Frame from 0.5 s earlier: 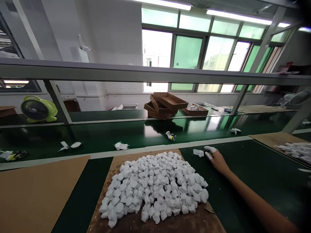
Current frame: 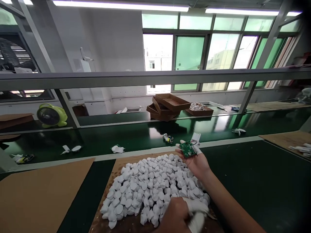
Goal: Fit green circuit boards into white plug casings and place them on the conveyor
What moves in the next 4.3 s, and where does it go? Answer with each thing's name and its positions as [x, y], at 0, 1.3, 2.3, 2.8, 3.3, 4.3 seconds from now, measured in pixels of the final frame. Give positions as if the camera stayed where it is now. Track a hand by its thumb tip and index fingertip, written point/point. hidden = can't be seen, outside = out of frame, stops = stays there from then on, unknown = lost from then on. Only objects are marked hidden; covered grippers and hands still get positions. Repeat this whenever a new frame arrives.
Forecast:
green circuit board with white plug: [189, 150] hidden hidden hidden [168, 190] [173, 184]
right hand: [189, 145]/[184, 144] [179, 183]/[170, 181] unknown

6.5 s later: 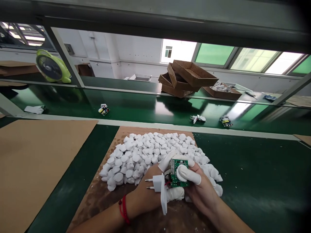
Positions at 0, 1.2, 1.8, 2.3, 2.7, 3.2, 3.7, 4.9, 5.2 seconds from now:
left hand: [185, 192]/[186, 163] [185, 190]/[189, 177] [191, 195]/[192, 170] [192, 191]/[189, 169] [179, 182]/[179, 180] [183, 182]/[185, 170] [181, 181]/[186, 169] [174, 182]/[174, 184] [173, 182]/[176, 184]
right hand: [178, 170]/[171, 155] [181, 163]/[176, 161] [183, 161]/[183, 167] [185, 165]/[176, 163] [179, 172]/[169, 153] [177, 172]/[173, 158] [177, 170]/[173, 161] [171, 172]/[167, 170] [172, 173]/[168, 169]

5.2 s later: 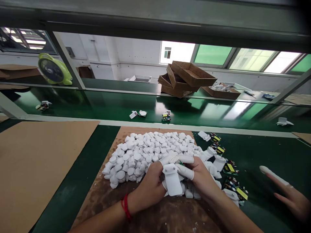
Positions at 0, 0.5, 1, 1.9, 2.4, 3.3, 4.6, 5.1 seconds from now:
green circuit board with white plug: [176, 172] [177, 171] [177, 173] [176, 175] [176, 173] [174, 173] [175, 173] [162, 150]
white putty pad: hidden hidden hidden hidden hidden hidden [177, 173] [163, 148]
left hand: [174, 179]/[177, 180] [182, 185]/[186, 177] [181, 182]/[185, 176] [175, 184]/[181, 179] [182, 185]/[185, 178] [183, 192]/[184, 181] [171, 156]/[187, 162] [157, 144]/[165, 143]
right hand: [172, 169]/[169, 165] [174, 169]/[171, 166] [175, 168]/[172, 167] [174, 169]/[171, 166] [173, 169]/[170, 166] [171, 170]/[168, 168] [179, 164]/[178, 153] [186, 152]/[184, 147]

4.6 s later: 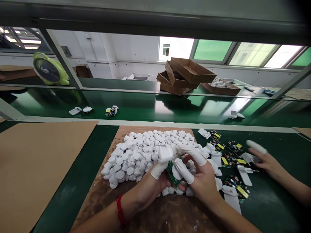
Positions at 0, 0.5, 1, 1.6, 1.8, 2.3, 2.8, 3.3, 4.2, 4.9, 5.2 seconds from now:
green circuit board with white plug: [175, 172] [161, 149] [149, 142] [150, 145] [150, 148] [159, 155] [174, 192] [174, 190] [174, 185] [174, 189] [177, 193]
white putty pad: [177, 172] [162, 147] [150, 140] [151, 145] [152, 148] [161, 155] hidden hidden hidden hidden hidden
small white putty lump: hidden hidden hidden hidden hidden hidden [188, 175] [186, 181] [184, 176] [185, 185] hidden
left hand: [170, 155]/[186, 160] [155, 143]/[164, 141] [143, 135]/[152, 130] [148, 139]/[155, 139] [151, 143]/[158, 141] [160, 150]/[168, 152] [178, 230]/[186, 171] [177, 224]/[181, 166] [182, 216]/[180, 150] [180, 225]/[182, 151] outside/[184, 152]
right hand: [178, 162]/[178, 151] [186, 150]/[183, 146] [172, 163]/[167, 161] [177, 163]/[172, 168] [173, 162]/[168, 165] [176, 159]/[174, 159] [192, 174]/[185, 171] [192, 181]/[179, 170] [189, 181]/[177, 168] [191, 197]/[180, 181] [192, 197]/[182, 184]

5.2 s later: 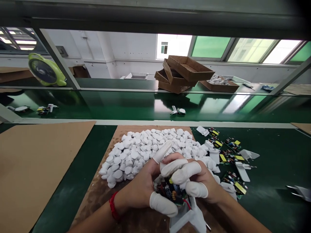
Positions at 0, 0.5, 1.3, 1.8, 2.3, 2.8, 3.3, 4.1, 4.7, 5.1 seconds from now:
green circuit board with white plug: [173, 192] [174, 195] [174, 195] [172, 188] [172, 188] [171, 183] [169, 180] [168, 171] stops
small white putty lump: hidden hidden [184, 187] [181, 181] [181, 181] [179, 174] [178, 172] [174, 161] [176, 163] [176, 164]
left hand: [180, 232]/[181, 150] outside/[187, 169] outside/[186, 158] [179, 232]/[178, 147] [179, 230]/[178, 146] [179, 209]/[178, 146] [180, 207]/[175, 145] [178, 190]/[168, 146] [181, 193]/[170, 157] [179, 194]/[173, 158]
right hand: [188, 196]/[178, 183] [187, 195]/[179, 189] [193, 190]/[169, 185] [185, 182]/[167, 165] [185, 183]/[169, 169] [181, 174]/[170, 162] [179, 172]/[172, 164] [173, 162]/[171, 162] [178, 159]/[173, 164] [176, 161]/[173, 166]

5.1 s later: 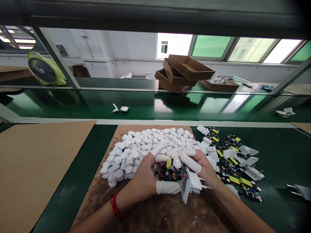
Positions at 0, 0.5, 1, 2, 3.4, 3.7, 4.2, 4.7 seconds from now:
green circuit board with white plug: [171, 171] [168, 168] [168, 167] [170, 163] [168, 161] [168, 162] [166, 160] [138, 136]
small white putty lump: [177, 163] [174, 159] [173, 158] [172, 156] hidden hidden hidden hidden
left hand: [180, 193]/[174, 157] [176, 184]/[168, 144] [176, 181]/[171, 146] [178, 172]/[173, 143] [174, 167]/[174, 147] [173, 168]/[172, 144] [172, 164]/[171, 146] [132, 130]/[141, 125]
right hand: [178, 160]/[174, 165] [179, 161]/[173, 155] [176, 163]/[172, 154] [173, 165]/[170, 153] [172, 166]/[164, 163] [174, 168]/[166, 160] [172, 167]/[165, 158] [172, 169]/[165, 154]

